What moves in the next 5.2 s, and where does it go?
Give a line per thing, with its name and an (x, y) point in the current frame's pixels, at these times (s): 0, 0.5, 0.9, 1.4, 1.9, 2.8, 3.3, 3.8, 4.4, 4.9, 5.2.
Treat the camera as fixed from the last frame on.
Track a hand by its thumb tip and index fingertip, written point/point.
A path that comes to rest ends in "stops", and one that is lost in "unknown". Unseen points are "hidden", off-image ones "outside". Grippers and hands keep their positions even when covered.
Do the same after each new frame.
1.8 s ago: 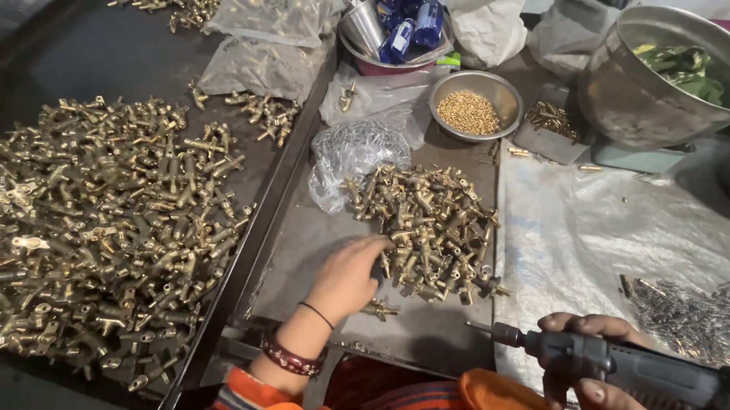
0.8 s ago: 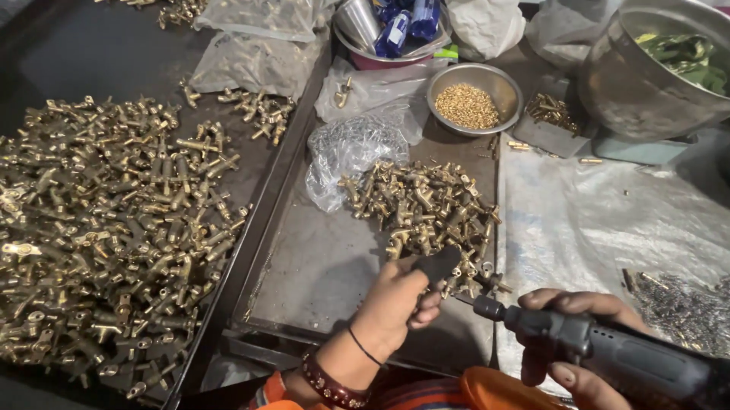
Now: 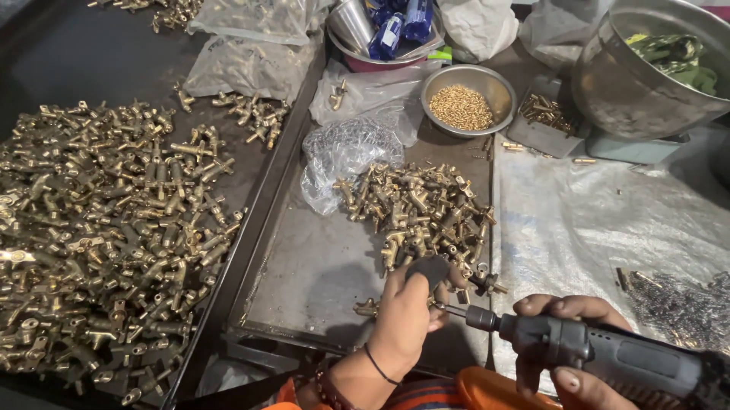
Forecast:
black electric screwdriver: (610, 354) (608, 355) (608, 356) (612, 335) (594, 351) (596, 363) (602, 366) (595, 340) (589, 352) (597, 348) (597, 355)
brass valve fitting: (370, 309) (370, 309) (370, 309) (370, 309) (367, 253) (422, 304) (431, 317) (234, 173) hidden hidden hidden
brass valve fitting: hidden hidden hidden hidden hidden hidden hidden hidden (380, 230) (431, 301) (434, 292)
left hand: (429, 270)/(454, 282) (429, 269)/(456, 279) (433, 279)/(457, 282) (282, 232)/(299, 196) (368, 257)/(372, 230) (423, 265)/(448, 296) (434, 284)/(457, 295) (269, 211)/(296, 184) (377, 214)/(386, 201) (435, 275)/(452, 292) (435, 257)/(454, 289)
right hand: (558, 369)/(557, 312) (564, 369)/(559, 310) (566, 371)/(550, 313) (577, 351)/(569, 296) (547, 365)/(542, 312) (549, 383)/(544, 320) (551, 384)/(542, 324) (551, 361)/(547, 309) (535, 367)/(538, 319) (545, 364)/(548, 309) (546, 366)/(549, 314)

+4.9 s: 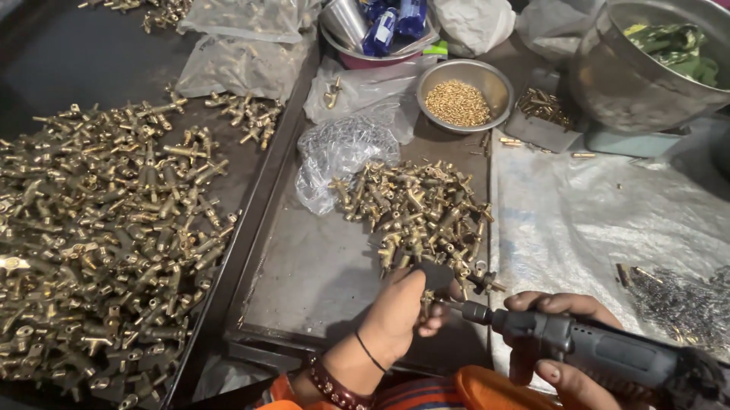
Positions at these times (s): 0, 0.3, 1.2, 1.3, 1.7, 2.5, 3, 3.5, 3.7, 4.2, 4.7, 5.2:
black electric screwdriver: (597, 348) (596, 355) (588, 348) (594, 343) (582, 348) (586, 345) (591, 358) (593, 367) (590, 370) (598, 328) (598, 327) (608, 348)
brass valve fitting: (429, 301) (432, 292) (435, 298) (374, 221) hidden hidden hidden hidden hidden hidden hidden hidden
brass valve fitting: hidden hidden hidden hidden hidden (349, 260) (422, 302) (428, 301) (428, 306) (429, 306) (441, 307) (423, 301)
left hand: (433, 275)/(451, 291) (433, 257)/(452, 288) (432, 275)/(441, 285) (346, 231)/(359, 190) (385, 267)/(377, 228) (356, 258)/(366, 244) (427, 274)/(427, 287) (426, 265)/(445, 293) (426, 276)/(446, 288) (421, 280)/(447, 279) (430, 300)/(454, 288) (416, 253)/(447, 278)
right hand: (543, 365)/(547, 309) (545, 367)/(547, 313) (539, 360)/(536, 311) (544, 358)/(540, 308) (525, 366)/(527, 315) (530, 360)/(537, 310) (535, 374)/(542, 317) (533, 381)/(540, 324) (524, 388)/(535, 327) (564, 339)/(538, 291) (564, 338)/(536, 289) (569, 368)/(556, 304)

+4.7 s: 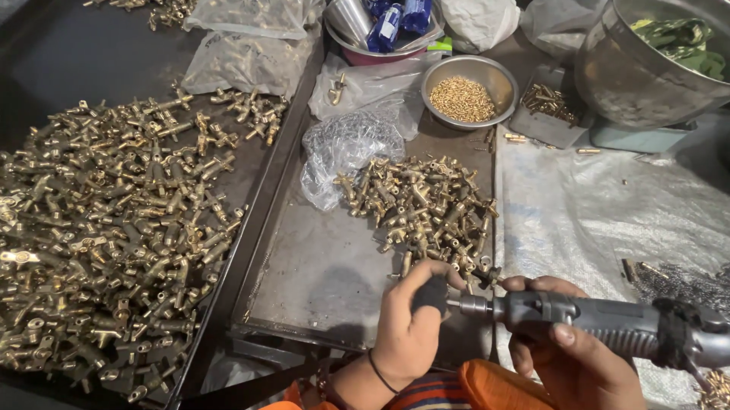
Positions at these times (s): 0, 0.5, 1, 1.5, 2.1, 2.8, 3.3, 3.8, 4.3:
black electric screwdriver: (600, 321) (610, 342) (615, 351) (621, 370) (593, 341) (584, 346) (592, 354) (603, 348) (606, 352)
brass valve fitting: (443, 303) (425, 297) (438, 310) (446, 318) (206, 175) hidden hidden hidden hidden
brass valve fitting: (405, 273) (405, 273) (405, 273) (405, 273) (405, 273) (375, 260) (424, 307) (429, 311) (438, 319)
left hand: (432, 296)/(456, 284) (417, 250)/(448, 274) (435, 274)/(460, 281) (442, 291)/(466, 294) (273, 203)/(315, 189) (366, 259)/(377, 251) (432, 276)/(450, 303) (435, 274)/(456, 292) (438, 293)/(464, 296)
right hand: (566, 333)/(538, 285) (571, 362)/(558, 299) (577, 372)/(559, 308) (575, 381)/(562, 321) (545, 359)/(546, 305) (530, 365)/(530, 313) (544, 374)/(544, 313) (562, 370)/(548, 310) (569, 379)/(545, 314)

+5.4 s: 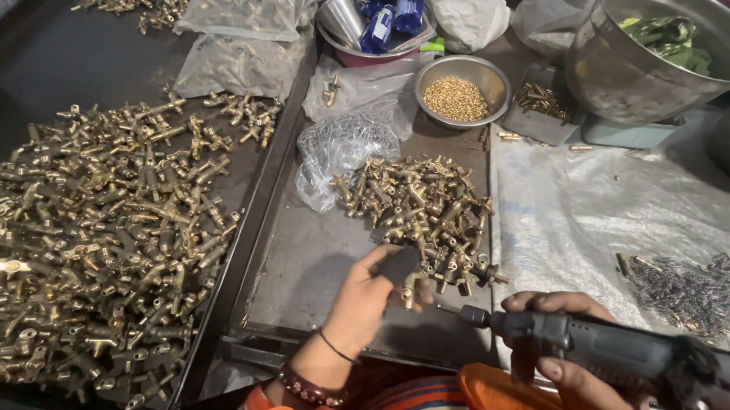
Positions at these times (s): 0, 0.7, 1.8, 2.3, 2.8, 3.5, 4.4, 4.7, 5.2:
black electric screwdriver: (593, 344) (592, 362) (591, 346) (580, 352) (570, 351) (563, 353) (588, 343) (593, 320) (588, 319)
brass valve fitting: (411, 288) (424, 298) (278, 206) hidden hidden hidden hidden hidden hidden
brass valve fitting: hidden hidden hidden hidden hidden hidden (420, 299) (422, 307) (431, 312)
left hand: (407, 269)/(419, 259) (424, 267)/(442, 292) (267, 215)/(298, 189) (395, 250)/(411, 218) (365, 289)/(382, 257) (365, 257)/(374, 248) (427, 267)/(444, 293) (420, 267)/(451, 284) (422, 301)/(455, 281)
right hand: (545, 364)/(545, 307) (534, 378)/(541, 315) (539, 361)/(536, 310) (525, 371)/(527, 319) (517, 370)/(520, 320) (507, 370)/(513, 324) (540, 362)/(537, 304) (564, 334)/(537, 286) (559, 328)/(527, 288)

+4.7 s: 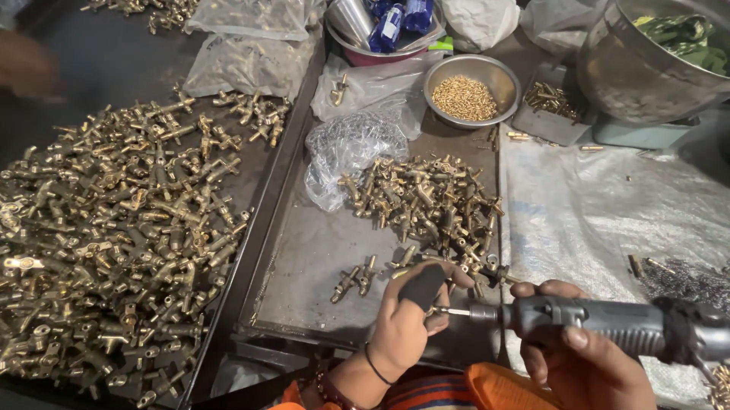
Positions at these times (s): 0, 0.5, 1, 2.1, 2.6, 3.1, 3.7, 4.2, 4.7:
black electric screwdriver: (607, 323) (602, 323) (596, 320) (591, 346) (589, 368) (551, 402) (551, 402) (550, 389) (557, 382)
brass valve fitting: (432, 309) (442, 313) (242, 165) hidden hidden hidden hidden hidden hidden
brass valve fitting: (344, 284) (344, 284) (344, 284) (429, 302) (432, 310) (435, 318) (431, 321) hidden hidden
brass valve fitting: (367, 276) (367, 276) (367, 276) (367, 276) (367, 276) (367, 276) (367, 276) (367, 276) (416, 277)
left hand: (431, 269)/(462, 286) (432, 302)/(467, 282) (253, 213)/(286, 188) (426, 276)/(443, 296) (429, 276)/(450, 294) (441, 292)/(460, 309) (447, 287)/(461, 312) (344, 254)/(353, 211) (410, 279)/(418, 267)
right hand: (577, 338)/(549, 289) (572, 332)/(539, 290) (563, 337)/(544, 291) (543, 372)/(542, 308) (530, 386)/(538, 325) (549, 403)/(519, 379) (558, 400)/(521, 379) (514, 401)/(508, 354) (511, 399)/(517, 346)

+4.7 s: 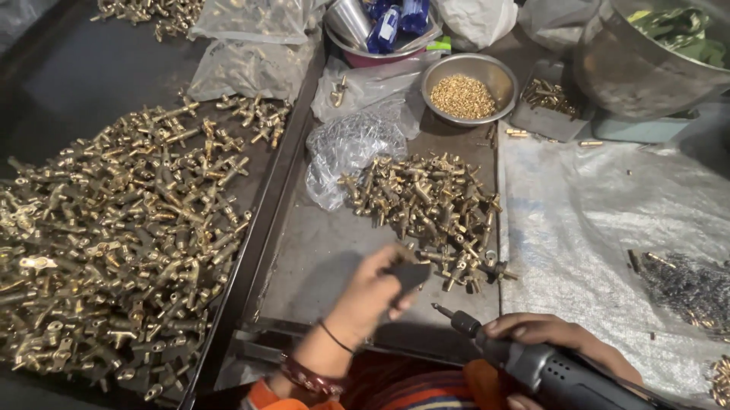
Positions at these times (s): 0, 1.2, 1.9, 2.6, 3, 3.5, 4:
black electric screwdriver: (553, 375) (585, 369) (598, 362) (584, 374) (581, 363) (569, 365) (574, 366)
brass valve fitting: (413, 273) (424, 306) (422, 308) (428, 311) (344, 224) hidden hidden
left hand: (408, 275)/(416, 263) (421, 271)/(443, 284) (419, 273)/(441, 286) (423, 292)/(448, 286) (328, 226)/(352, 216) (395, 270)/(399, 232) (378, 310)/(399, 280)
right hand: (508, 393)/(513, 340) (531, 387)/(539, 327) (542, 379)/(548, 317) (533, 391)/(532, 334) (526, 383)/(526, 325) (517, 382)/(520, 326) (518, 383)/(520, 326)

